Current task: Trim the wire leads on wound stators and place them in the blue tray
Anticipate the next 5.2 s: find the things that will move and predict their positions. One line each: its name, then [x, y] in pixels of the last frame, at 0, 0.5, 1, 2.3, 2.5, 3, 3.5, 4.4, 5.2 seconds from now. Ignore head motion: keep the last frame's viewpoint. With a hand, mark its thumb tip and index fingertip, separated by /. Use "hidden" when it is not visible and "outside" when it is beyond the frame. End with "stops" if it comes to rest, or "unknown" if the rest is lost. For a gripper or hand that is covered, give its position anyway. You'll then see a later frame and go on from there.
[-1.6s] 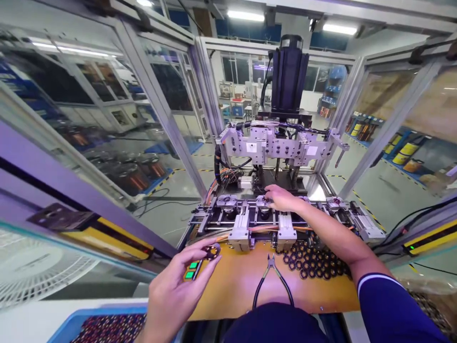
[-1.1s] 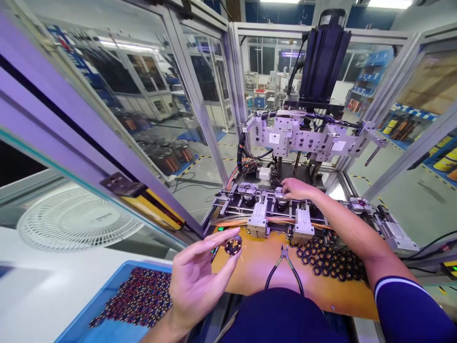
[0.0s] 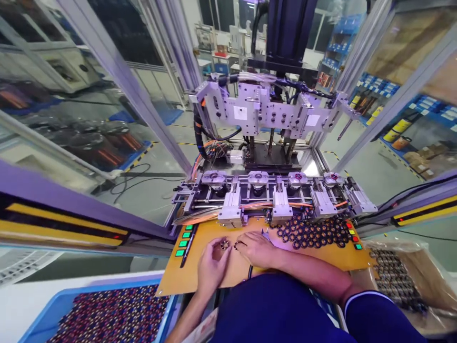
wound stator with red wire: [297, 177] [297, 177] [297, 176] [225, 243] stops
wound stator with red wire: [333, 177] [333, 177] [331, 180] [236, 241] stops
bare black stator core: hidden hidden hidden hidden hidden [287, 237] [254, 265] [213, 171] hidden
left hand: [229, 249]/[221, 242] [272, 203]/[273, 192] [296, 184]/[297, 180] [232, 263]/[225, 248] [242, 251]/[236, 238] [235, 263]/[225, 246] [254, 272]/[255, 253] [213, 250]/[207, 240] [213, 250]/[208, 241]
right hand: [241, 251]/[240, 253] [332, 191]/[330, 194] [329, 180]/[328, 174] [260, 265]/[258, 263] [291, 267]/[287, 264] [282, 244]/[283, 240] [259, 277]/[255, 272] [214, 175]/[214, 178] [215, 174]/[213, 178]

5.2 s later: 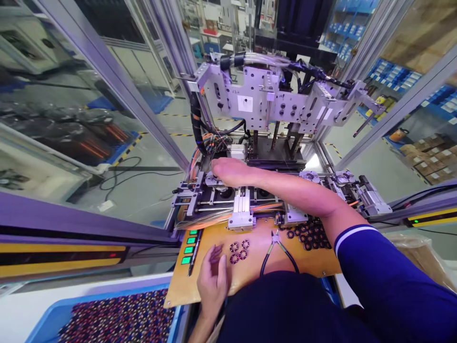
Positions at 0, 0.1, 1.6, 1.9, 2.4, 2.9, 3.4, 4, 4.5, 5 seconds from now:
bare black stator core: hidden hidden hidden hidden hidden [294, 238] [280, 279] [270, 172] [266, 175] [267, 175]
left hand: [223, 256]/[216, 245] [223, 256]/[216, 245] [222, 256]/[218, 245] [211, 218]/[207, 202] [233, 194]/[225, 180] unknown
right hand: [221, 174]/[218, 179] [221, 174]/[219, 179] [239, 181]/[221, 171] [285, 230]/[269, 217] [320, 255]/[311, 248] [287, 243]/[287, 242] [291, 296]/[285, 293] [273, 175]/[271, 179] stops

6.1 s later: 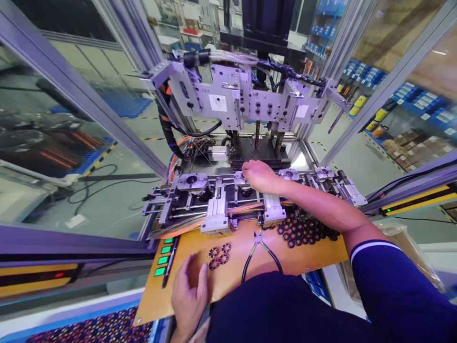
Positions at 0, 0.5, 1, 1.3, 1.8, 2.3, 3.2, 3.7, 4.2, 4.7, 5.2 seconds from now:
bare black stator core: hidden hidden hidden hidden hidden hidden [250, 261] [282, 168] [280, 172] stops
left hand: [206, 267]/[192, 255] [206, 266]/[193, 254] [199, 267]/[186, 254] [224, 214]/[222, 190] [246, 193]/[246, 178] [249, 260]/[249, 232] [258, 268]/[262, 251] [200, 265]/[187, 251] [187, 267]/[189, 261] stops
right hand: [250, 177]/[247, 180] [251, 180]/[246, 181] [265, 183]/[248, 178] [288, 227]/[276, 214] [319, 255]/[309, 245] [289, 247]/[290, 250] [267, 269]/[265, 268] [290, 173]/[288, 176] [289, 174]/[287, 177] [298, 177]/[286, 176] [297, 182]/[286, 178]

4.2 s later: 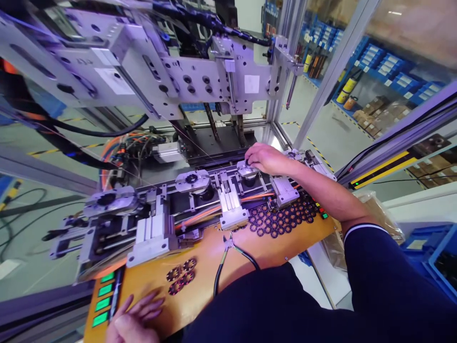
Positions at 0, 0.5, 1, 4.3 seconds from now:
right hand: [251, 165]/[249, 168] [261, 167]/[248, 167] [262, 172]/[248, 170] [329, 211]/[330, 210]

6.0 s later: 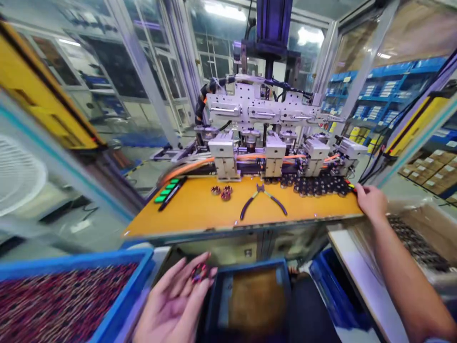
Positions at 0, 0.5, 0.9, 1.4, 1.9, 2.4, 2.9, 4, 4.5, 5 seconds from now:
wound stator with red wire: [199, 272] outside outside outside outside outside outside outside outside outside

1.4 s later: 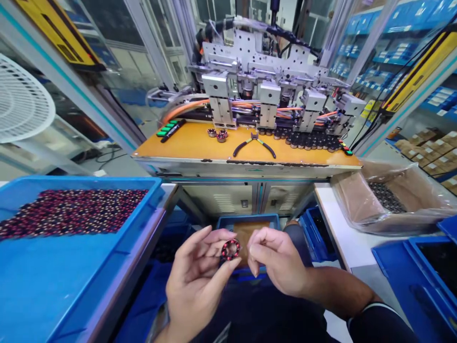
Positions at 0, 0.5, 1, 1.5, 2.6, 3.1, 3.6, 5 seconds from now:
wound stator with red wire: [230, 251] [232, 259] [240, 258] [241, 267] [244, 282] [241, 288] [239, 293] [246, 270]
left hand: [234, 257]/[209, 229] [233, 266]/[208, 237] [247, 267]/[245, 248] [246, 271]/[243, 257] [254, 287]/[249, 270] [248, 303]/[248, 269] [245, 311]/[251, 281] [243, 279]/[244, 263]
right hand: [249, 250]/[254, 256] [239, 261]/[248, 263] [249, 269]/[262, 257] [252, 270]/[262, 263] [254, 272]/[256, 272] [259, 276]/[259, 282] [268, 280]/[264, 271] [258, 271]/[256, 272]

